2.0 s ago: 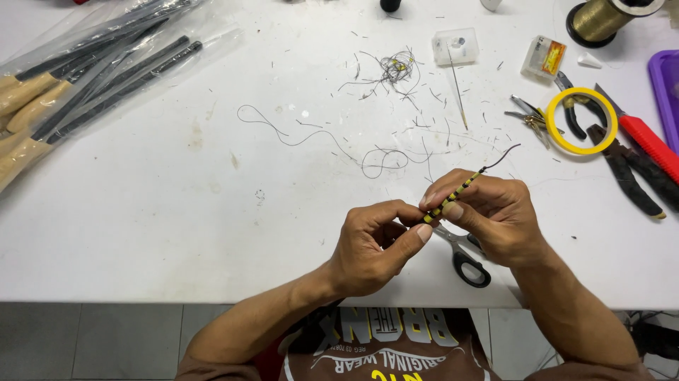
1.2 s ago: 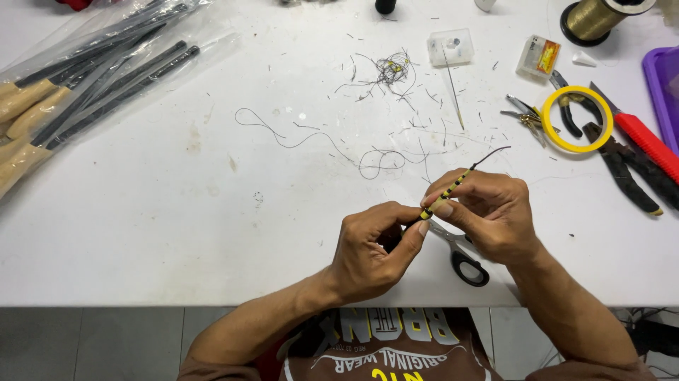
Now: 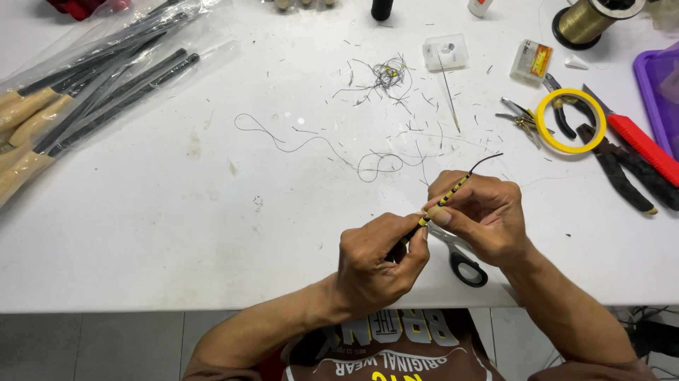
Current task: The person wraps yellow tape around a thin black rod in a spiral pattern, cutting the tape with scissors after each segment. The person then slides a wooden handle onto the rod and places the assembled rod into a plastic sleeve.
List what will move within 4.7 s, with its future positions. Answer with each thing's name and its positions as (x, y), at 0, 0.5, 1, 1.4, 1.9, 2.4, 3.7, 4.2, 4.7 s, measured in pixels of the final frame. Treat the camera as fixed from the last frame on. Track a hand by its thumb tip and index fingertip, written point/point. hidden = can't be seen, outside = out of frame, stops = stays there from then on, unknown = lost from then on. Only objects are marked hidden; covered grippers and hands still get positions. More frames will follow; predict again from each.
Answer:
black rod with yellow stripes and wooden handle: (407, 237) (417, 231) (410, 235) (410, 234) (398, 236) (402, 195) (384, 191) (391, 198) (394, 198)
thin roll of yellow tape: (570, 121) (570, 121) (570, 121) (570, 121) (570, 121) (570, 121) (461, 159) (456, 184) (454, 180)
left hand: (422, 228)/(430, 222) (423, 227)/(423, 212) (422, 226)/(423, 217) (425, 225)/(425, 215) (379, 182)/(427, 192) (424, 179)/(421, 177) (399, 179)/(399, 160) (409, 193)/(407, 160) (410, 194)/(412, 165)
right hand: (435, 213)/(433, 212) (435, 212)/(444, 219) (446, 218)/(431, 198) (439, 207)/(431, 203) (452, 178)/(443, 175) (545, 81)/(535, 74) (500, 164)/(481, 176) (462, 196)/(452, 193) (462, 195)/(453, 192)

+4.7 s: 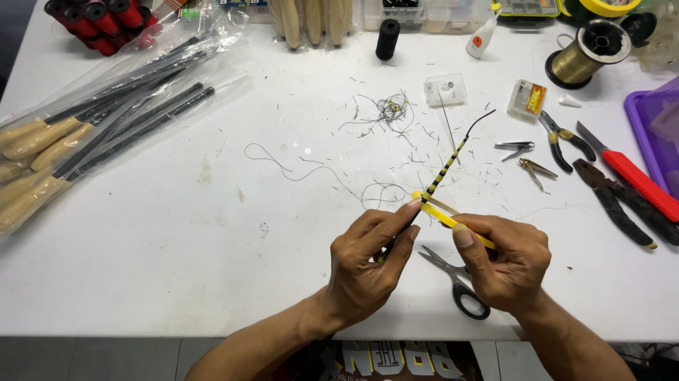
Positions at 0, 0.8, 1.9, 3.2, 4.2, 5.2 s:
black rod with yellow stripes and wooden handle: (397, 233) (413, 236) (406, 251) (411, 236) (414, 246) (407, 239)
thin roll of yellow tape: (454, 220) (457, 207) (462, 211) (461, 208) (452, 211) (448, 218)
left hand: (412, 229)/(414, 202) (415, 240)/(425, 214) (414, 229)/(433, 236) (428, 239)/(427, 233) (416, 232)/(432, 259) (417, 223)/(416, 260)
right hand: (463, 231)/(453, 226) (451, 219)/(444, 223) (449, 225)/(453, 241) (455, 231)/(453, 247) (441, 230)/(442, 245) (437, 235)/(436, 248)

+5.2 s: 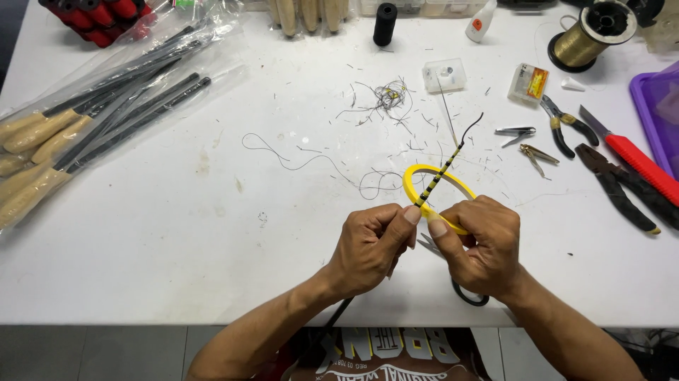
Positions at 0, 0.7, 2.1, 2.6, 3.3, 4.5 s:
black rod with yellow stripes and wooden handle: (404, 223) (393, 230) (384, 229) (391, 229) (388, 229) (369, 218)
thin roll of yellow tape: (441, 198) (440, 209) (441, 224) (445, 223) (439, 224) (425, 210)
black-handled scissors: (456, 270) (456, 270) (590, 202) (466, 201) (479, 210) (455, 266)
left hand: (414, 207)/(414, 244) (420, 222)/(415, 214) (415, 220)/(413, 213) (422, 220)/(421, 217) (422, 220)/(419, 219) (404, 207)/(401, 207)
right hand: (434, 219)/(434, 233) (451, 235)/(438, 227) (615, 244)/(575, 179) (509, 209)/(497, 176) (528, 208)/(499, 189) (473, 258)/(473, 210)

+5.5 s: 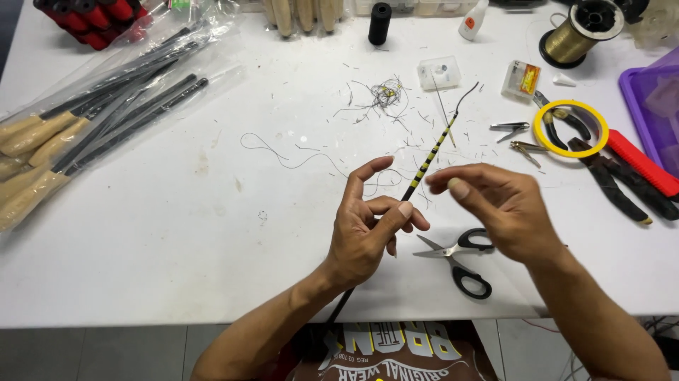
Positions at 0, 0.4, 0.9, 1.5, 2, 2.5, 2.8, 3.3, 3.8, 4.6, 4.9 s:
black rod with yellow stripes and wooden handle: (395, 216) (402, 215) (408, 229) (419, 220) (408, 243) (410, 246) (415, 247) (411, 251) (415, 248) (409, 256) (416, 252)
left hand: (408, 207)/(392, 163) (415, 209)/(400, 166) (410, 198)/(406, 166) (407, 244)/(412, 243) (415, 251)/(422, 246) (413, 250)/(433, 251) (410, 247)/(436, 263) (418, 256)/(439, 243) (415, 251)/(437, 257) (424, 258)/(441, 255) (425, 257)/(426, 241)
right hand: (454, 185)/(437, 179) (434, 183)/(417, 185) (447, 174)/(437, 182) (471, 173)/(455, 164) (447, 223)/(434, 214) (451, 222)/(436, 217) (451, 225)/(436, 223) (449, 230)/(441, 223) (456, 227)/(439, 219) (453, 236)/(445, 228) (448, 234)/(440, 224)

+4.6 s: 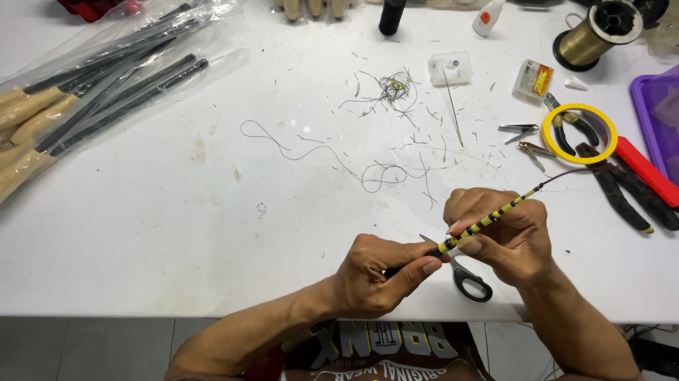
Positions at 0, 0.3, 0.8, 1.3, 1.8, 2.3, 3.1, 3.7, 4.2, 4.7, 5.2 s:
black rod with yellow stripes and wooden handle: (417, 260) (424, 256) (419, 251) (417, 238) (409, 234) (408, 247) (414, 254) (415, 250) (395, 238) (435, 211) (492, 158)
left hand: (433, 264)/(450, 260) (433, 262)/(435, 245) (431, 252)/(421, 226) (429, 241)/(428, 218) (417, 237)/(430, 217) (428, 242)/(431, 228) (432, 250)/(439, 228) (428, 244)/(432, 220) (394, 215)/(389, 207) (422, 233)/(418, 238) (334, 218)/(340, 230)
right hand: (464, 242)/(455, 233) (458, 239)/(450, 229) (449, 228)/(441, 222) (452, 213)/(453, 215) (456, 205)/(442, 203) (451, 211)/(442, 209) (453, 222)/(442, 220) (448, 217)/(438, 216) (417, 220)/(424, 220) (473, 162)/(465, 172) (586, 108)/(568, 121)

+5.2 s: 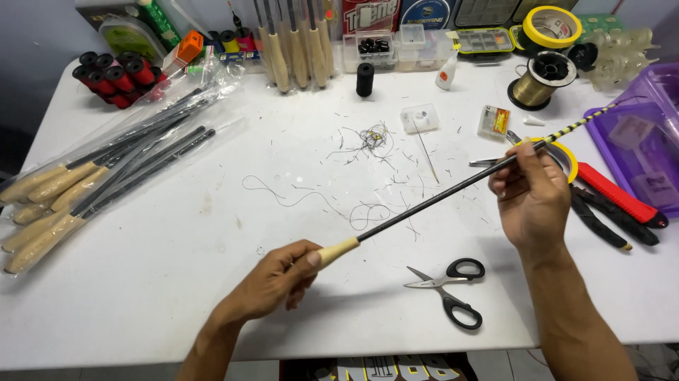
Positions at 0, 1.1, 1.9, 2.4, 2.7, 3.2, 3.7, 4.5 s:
black rod with yellow stripes and wooden handle: (451, 192) (433, 148) (442, 200) (455, 209) (451, 200) (458, 180) (484, 164) (491, 174)
clear plastic sleeve: hidden hidden hidden (106, 121) (71, 108) (95, 137) (224, 231) (224, 249)
left hand: (318, 256)/(326, 268) (277, 186)/(296, 189) (163, 112)/(163, 108) (131, 101)/(132, 103) (100, 69)/(91, 70) (161, 112)/(156, 104) (273, 204)/(294, 184) (284, 218)/(302, 201)
right hand: (524, 143)/(513, 155) (489, 185)/(479, 201) (456, 202)/(459, 187) (473, 209)/(474, 194) (466, 203)/(467, 186) (467, 184)/(482, 175) (501, 166)/(511, 161) (503, 174)/(518, 170)

